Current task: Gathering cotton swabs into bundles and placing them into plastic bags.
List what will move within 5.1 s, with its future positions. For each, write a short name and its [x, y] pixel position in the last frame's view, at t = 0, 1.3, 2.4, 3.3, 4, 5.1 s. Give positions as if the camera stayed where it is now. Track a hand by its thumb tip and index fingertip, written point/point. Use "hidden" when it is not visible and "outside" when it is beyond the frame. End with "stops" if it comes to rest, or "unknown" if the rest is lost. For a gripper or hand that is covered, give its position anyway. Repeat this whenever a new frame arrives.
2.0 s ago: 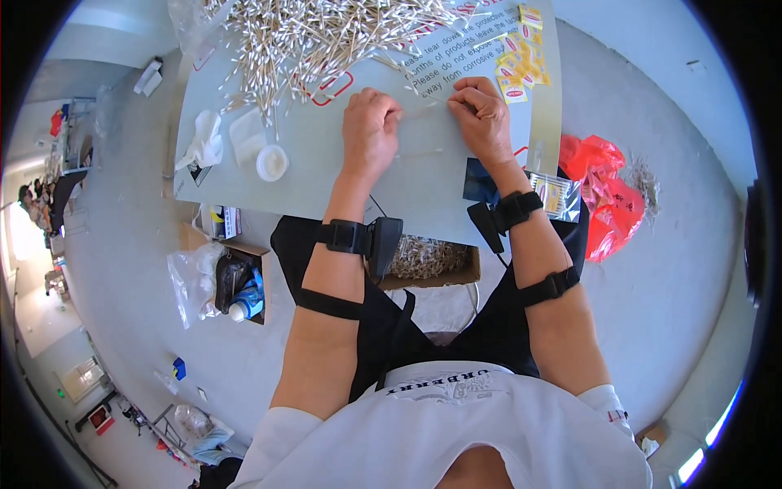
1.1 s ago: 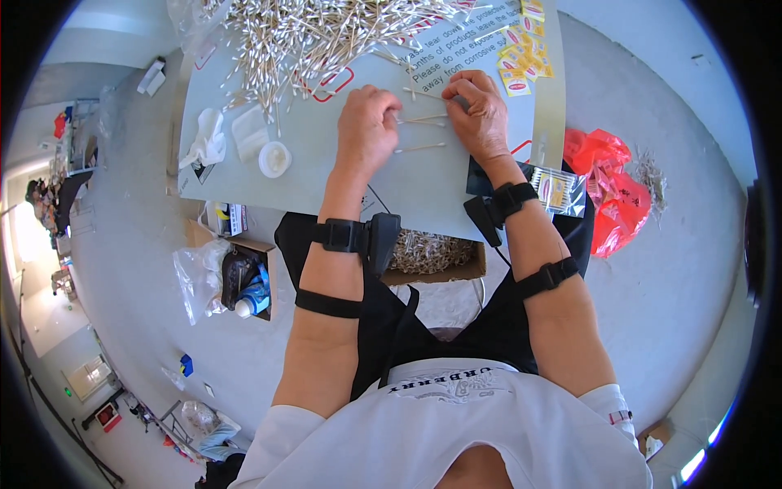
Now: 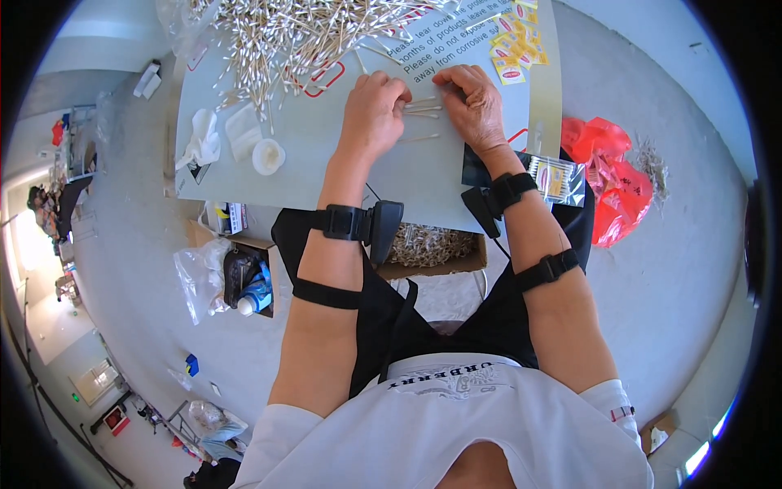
bundle of cotton swabs: [420, 108] [426, 137] [436, 157] [440, 152] [441, 151] [443, 146]
left hand: [397, 101]/[404, 98] [414, 142]/[414, 134] [438, 167]/[431, 145] [454, 156]/[428, 105] [454, 155]/[423, 98] [457, 167]/[435, 117]
right hand: [451, 89]/[439, 83] [436, 108]/[441, 103] [422, 73]/[432, 75] [418, 48]/[432, 57] [440, 94]/[440, 91] [410, 66]/[409, 62]

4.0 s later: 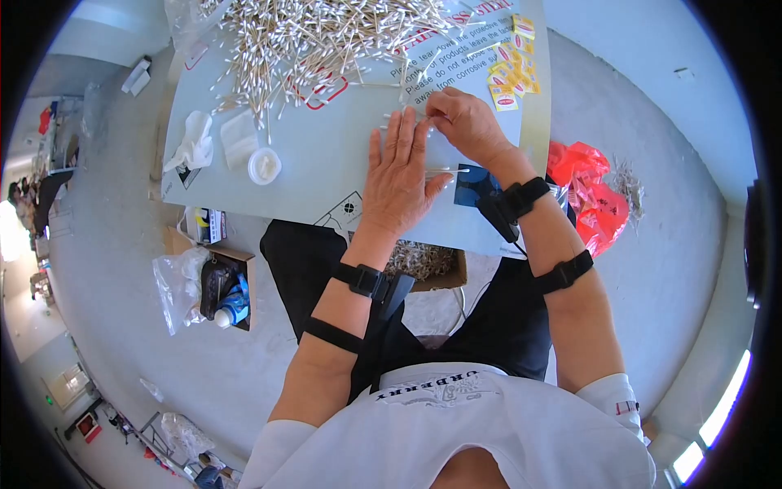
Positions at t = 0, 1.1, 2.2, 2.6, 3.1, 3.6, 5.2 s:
left hand: [446, 176]/[422, 119] [448, 187]/[431, 138] [451, 186]/[430, 134] [450, 188]/[428, 137] [449, 188]/[428, 138] [449, 189]/[430, 138] [429, 152]/[414, 123]
right hand: [436, 116]/[436, 113] [410, 87]/[410, 83] [429, 100]/[427, 91] [424, 89]/[429, 83] [439, 108]/[442, 104] [392, 83]/[385, 79] [487, 153]/[479, 133]

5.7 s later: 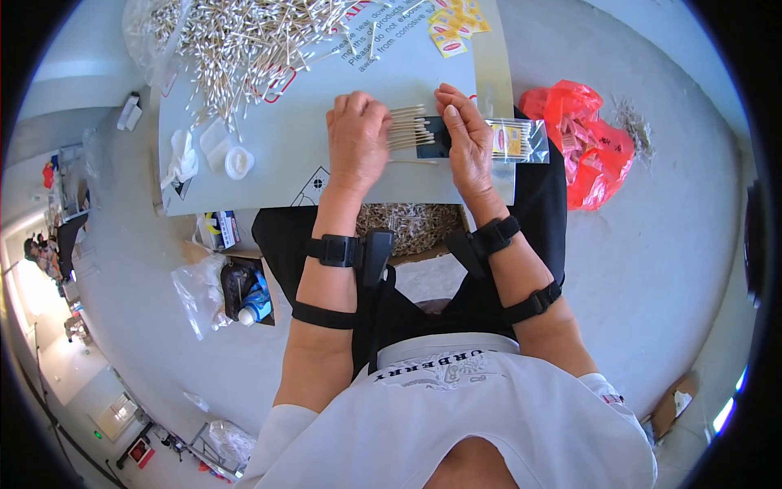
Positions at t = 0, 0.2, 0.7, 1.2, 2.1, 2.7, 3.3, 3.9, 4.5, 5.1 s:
bundle of cotton swabs: [407, 127] [404, 125] [413, 126] [407, 130] [418, 137] [445, 133] [447, 132] stops
left hand: [382, 123]/[384, 118] [374, 104]/[379, 100] [379, 110]/[371, 86] [368, 109]/[366, 89] [385, 116]/[368, 89] [416, 108]/[407, 83] [455, 163]/[438, 111] stops
right hand: [448, 107]/[438, 97] [447, 106]/[438, 96] [445, 102]/[436, 84] [430, 94]/[420, 82] [442, 122]/[447, 96] [461, 113]/[462, 92] [460, 150]/[454, 116] [471, 156]/[467, 145] [467, 151]/[472, 146] [470, 139]/[464, 110]

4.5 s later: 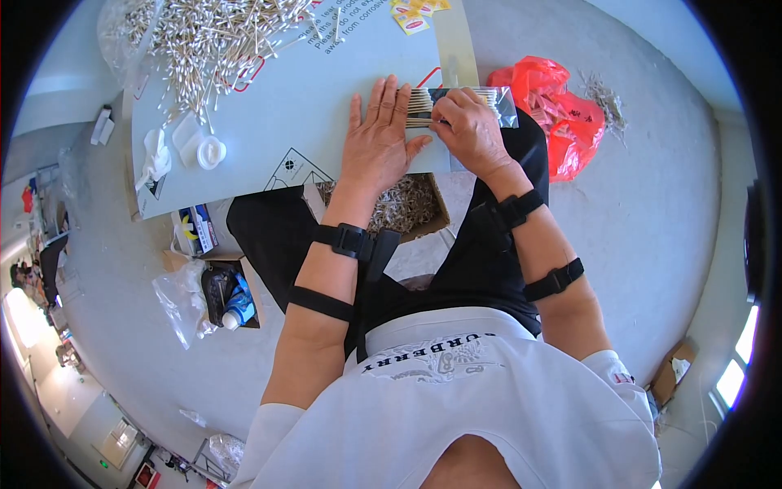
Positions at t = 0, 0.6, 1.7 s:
bundle of cotton swabs: [418, 105] [418, 106] [450, 106]
left hand: [427, 136]/[405, 85] [426, 136]/[407, 85] [455, 136]/[444, 85]
right hand: [436, 123]/[441, 118] [438, 113]/[430, 85] [465, 109]/[474, 77]

